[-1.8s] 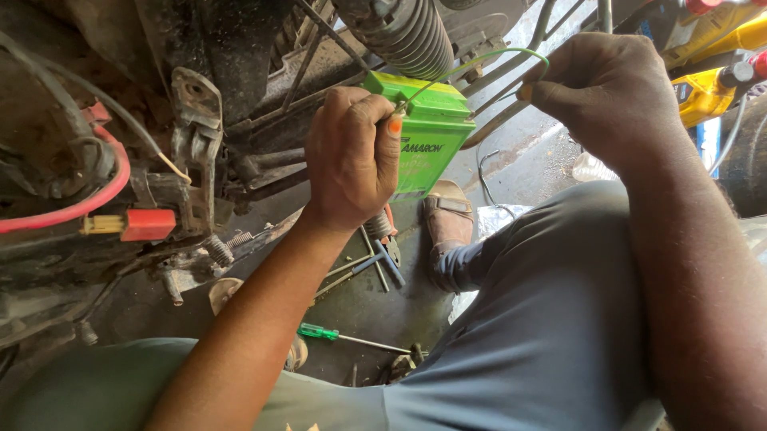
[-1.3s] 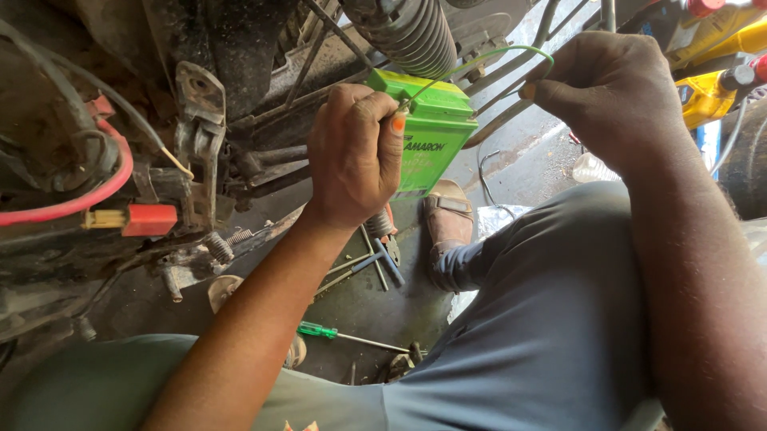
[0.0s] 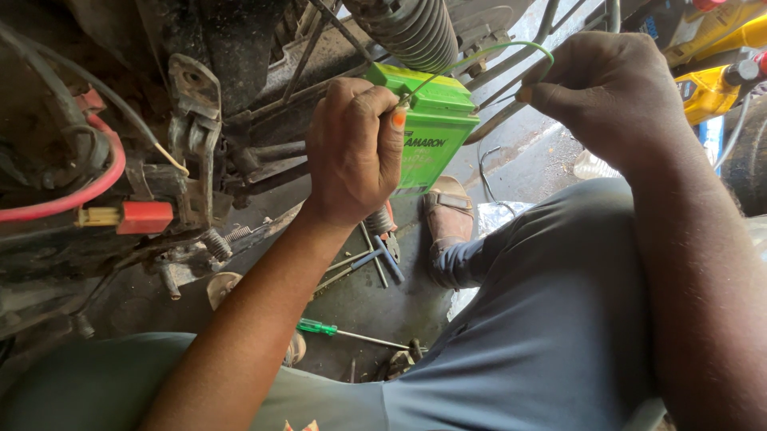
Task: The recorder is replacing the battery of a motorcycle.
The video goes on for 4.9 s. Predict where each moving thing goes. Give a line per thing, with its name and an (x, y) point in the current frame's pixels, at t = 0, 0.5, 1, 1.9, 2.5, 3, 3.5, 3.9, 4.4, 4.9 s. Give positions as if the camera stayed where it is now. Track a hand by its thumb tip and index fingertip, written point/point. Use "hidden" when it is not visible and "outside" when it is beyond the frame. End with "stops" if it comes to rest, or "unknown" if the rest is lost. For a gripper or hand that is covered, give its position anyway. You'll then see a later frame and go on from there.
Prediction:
green test wire with small bulb: (484, 50) (485, 48) (484, 45) (483, 46) (482, 44) (481, 41) (479, 40) (483, 38) (468, 53) (471, 82)
left hand: (403, 110)/(393, 97) (404, 109)/(393, 96) (401, 110)/(391, 95) (402, 108)/(392, 93) (403, 105)/(392, 92) (402, 104)/(391, 92) (400, 106)/(388, 91) (400, 105)/(391, 92) (403, 117)/(392, 97) (402, 132)/(393, 117)
right hand: (532, 92)/(537, 83) (531, 86)/(541, 82) (532, 82)/(538, 77) (538, 78)/(542, 71) (534, 82)/(539, 73) (528, 79)/(540, 79) (523, 81)/(536, 78) (530, 77)/(546, 76) (539, 88)/(539, 81) (516, 125)/(515, 115)

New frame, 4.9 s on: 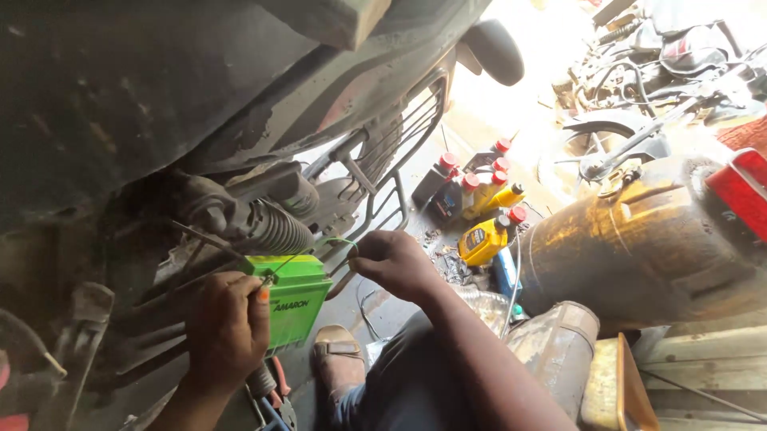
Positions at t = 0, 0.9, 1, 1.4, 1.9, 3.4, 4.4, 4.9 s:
green test wire with small bulb: (314, 245) (325, 249) (326, 249) (333, 240) (333, 239) (334, 243) (331, 252) (329, 250)
left hand: (265, 290)/(256, 281) (271, 290)/(263, 279) (275, 290)/(265, 281) (283, 287)/(273, 279) (282, 286)/(272, 276) (282, 291)/(272, 283) stops
right hand: (355, 266)/(355, 259) (364, 271)/(363, 260) (365, 271)/(366, 260) (376, 269)/(375, 261) (374, 269)/(374, 262) (373, 265)/(375, 257) (371, 279)/(374, 274) (365, 280)/(368, 279)

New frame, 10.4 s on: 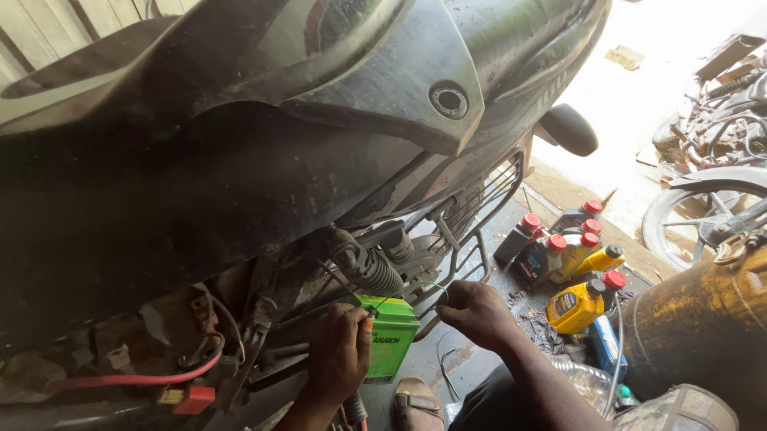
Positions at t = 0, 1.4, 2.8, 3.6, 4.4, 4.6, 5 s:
right hand: (441, 311)/(443, 309) (442, 315)/(444, 311) (449, 306)/(451, 303) (445, 304)/(446, 300) (447, 301)/(448, 297) stops

